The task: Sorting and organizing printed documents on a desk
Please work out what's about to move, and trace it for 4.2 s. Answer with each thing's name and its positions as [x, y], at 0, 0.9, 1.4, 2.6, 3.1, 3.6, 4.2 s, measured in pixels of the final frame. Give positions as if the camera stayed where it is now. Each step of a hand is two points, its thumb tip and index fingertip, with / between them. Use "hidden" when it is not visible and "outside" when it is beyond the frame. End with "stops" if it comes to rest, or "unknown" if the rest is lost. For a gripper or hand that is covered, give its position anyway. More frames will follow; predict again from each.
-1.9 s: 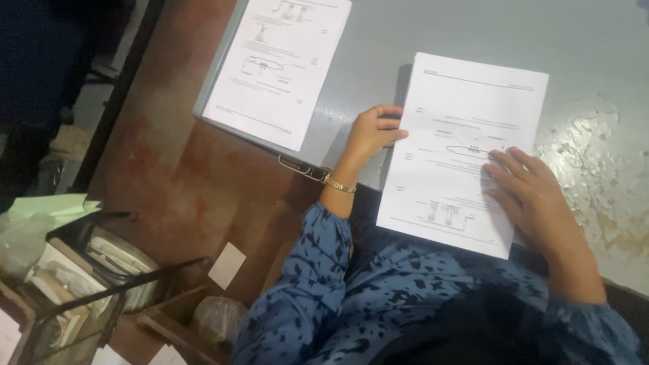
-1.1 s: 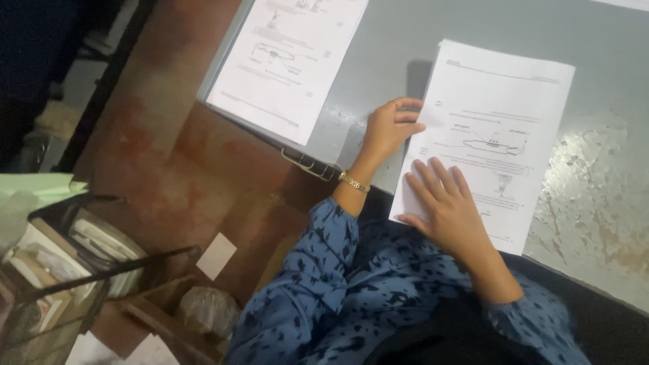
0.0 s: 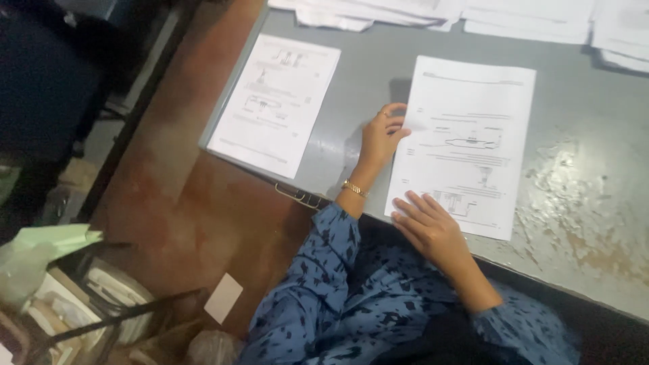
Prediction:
left hand: [410, 131]/[405, 103] [411, 143]/[425, 127] [432, 150]/[427, 124] [397, 138]/[400, 104] [396, 143]/[401, 107] [381, 112]/[382, 116] [408, 120]/[401, 111]
right hand: [394, 224]/[391, 216] [396, 226]/[395, 220] [408, 215]/[404, 209] [438, 158]/[447, 127] [413, 190]/[408, 177] [434, 199]/[423, 187] [422, 225]/[405, 213]

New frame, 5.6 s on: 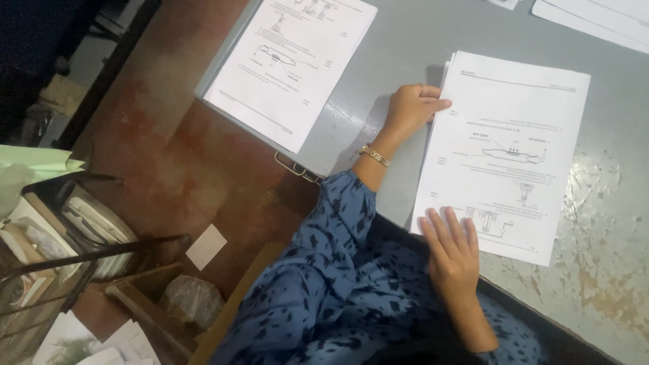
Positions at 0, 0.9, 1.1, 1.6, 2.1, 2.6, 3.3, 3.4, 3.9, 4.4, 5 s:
folded printed booklet with diagrams: [503, 157] [504, 156] [507, 158] [508, 158] [507, 166] [502, 168] [507, 175] [500, 174] [504, 171] [507, 173] [501, 167]
left hand: [449, 104]/[443, 100] [449, 103]/[446, 97] [450, 109]/[444, 95] [452, 103]/[445, 90] [449, 106]/[443, 92] [451, 106]/[449, 90] [435, 185]/[455, 161] [424, 182]/[450, 157] [476, 203]/[467, 170] [483, 210]/[470, 171] [443, 210]/[456, 175]
right hand: [438, 237]/[422, 220] [431, 237]/[422, 224] [428, 239]/[422, 226] [419, 236]/[424, 227] [429, 215]/[430, 207] [425, 212]/[427, 197] [428, 211]/[433, 185] [425, 210]/[423, 187] [445, 270]/[442, 258] outside [648, 285]/outside

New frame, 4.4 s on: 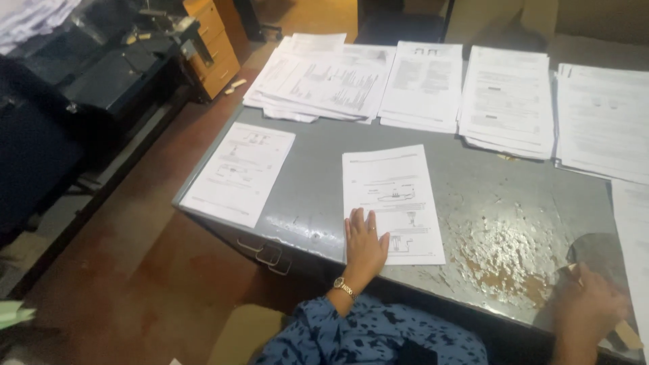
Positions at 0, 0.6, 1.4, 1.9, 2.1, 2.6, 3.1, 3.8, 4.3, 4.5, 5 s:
folded printed booklet with diagrams: [391, 205] [391, 205] [389, 201] [390, 201] [391, 202] [404, 219] [401, 217] [400, 216] [400, 219] [399, 216] [382, 203]
wooden block: [604, 306] [520, 275] [440, 206] [443, 184] [450, 177] [453, 271] [465, 196] [469, 190] [481, 177] [486, 188] [440, 259]
left hand: [388, 233]/[372, 210] [367, 245]/[369, 220] [400, 244]/[377, 212] [400, 248]/[378, 210] [400, 250]/[378, 213] [396, 262]/[385, 222] [395, 261]/[385, 220] [396, 260]/[384, 219] [395, 260]/[384, 219] [393, 257]/[382, 218] [394, 263]/[394, 231]
right hand: [575, 273]/[584, 265] [512, 260]/[505, 241] [427, 214]/[420, 205] [413, 205]/[431, 214] [417, 198]/[430, 193] [424, 277]/[422, 262] [445, 201]/[441, 193] [447, 193]/[443, 191] [459, 174]/[459, 167] [467, 177]/[471, 169] [421, 253]/[416, 234]

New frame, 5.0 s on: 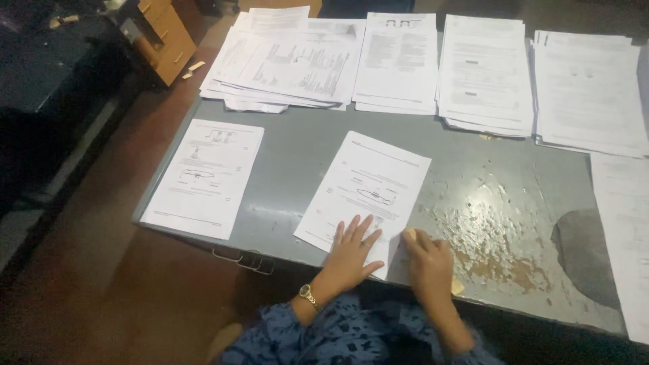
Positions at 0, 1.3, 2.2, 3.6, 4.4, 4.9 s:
folded printed booklet with diagrams: [366, 201] [357, 233] [388, 223] [384, 217] [376, 354] outside
wooden block: [433, 262] [491, 207] [487, 199] [488, 270] [519, 298] [519, 298]
left hand: [383, 263]/[380, 230] [371, 276]/[390, 271] [332, 218]/[328, 209] [355, 256]/[350, 211] [313, 319]/[341, 324] [157, 276]/[164, 269]
right hand: [411, 250]/[404, 232] [497, 266]/[502, 249] [498, 202]/[509, 188] [486, 263]/[482, 255] [426, 327]/[423, 281] [340, 294]/[336, 276]

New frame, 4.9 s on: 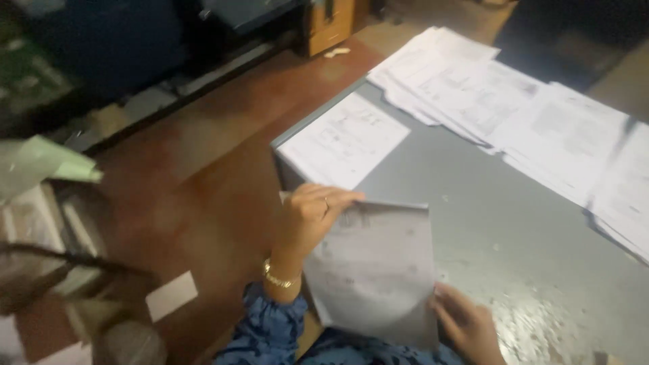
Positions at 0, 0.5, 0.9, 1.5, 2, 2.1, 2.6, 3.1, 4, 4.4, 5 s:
folded printed booklet with diagrams: [370, 269] [362, 145] [352, 146] [343, 144] [332, 142] stops
long folded printed sheets: outside outside outside outside outside outside outside outside [485, 221] [510, 253] [572, 316]
left hand: [352, 198]/[360, 196] [268, 161]/[259, 150] [287, 176]/[289, 165] [313, 182]/[306, 168] [364, 197]/[361, 176] [389, 206]/[390, 186] [408, 247]/[414, 237] [410, 238]/[414, 235] [428, 282]/[433, 245] [418, 319]/[436, 260] [426, 352]/[444, 322]
right hand: [433, 308]/[435, 291] [385, 171]/[395, 169] [377, 173]/[387, 167] [361, 173]/[379, 162] [569, 360]/outside outside outside [615, 364]/outside outside outside [530, 356]/[537, 341]

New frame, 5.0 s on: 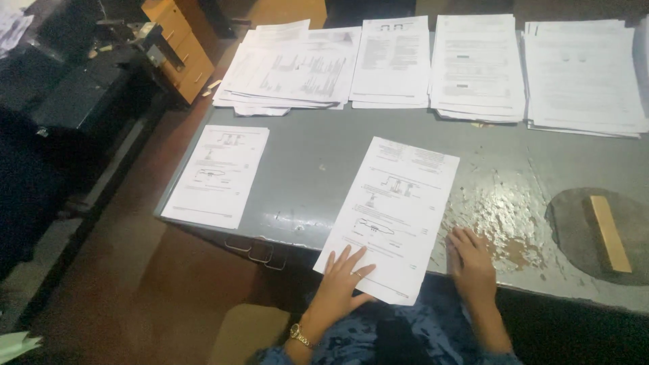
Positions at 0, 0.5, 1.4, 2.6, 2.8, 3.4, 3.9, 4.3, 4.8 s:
long folded printed sheets: [388, 218] [399, 215] [406, 216] [371, 218] [376, 216] [392, 218] stops
left hand: [373, 301]/[374, 267] [388, 305]/[385, 259] [352, 247]/[363, 238] [335, 240]/[329, 222] [367, 246]/[348, 224] [355, 228]/[349, 204] [367, 225]/[351, 203] [362, 226]/[354, 204] [382, 232]/[349, 200]
right hand: [450, 248]/[450, 234] [450, 248]/[449, 234] [453, 246]/[464, 226] [417, 258]/[435, 225] [424, 258]/[434, 239] [415, 298]/[431, 250] [408, 302]/[426, 250] [394, 280]/[423, 244] [431, 271]/[432, 257]

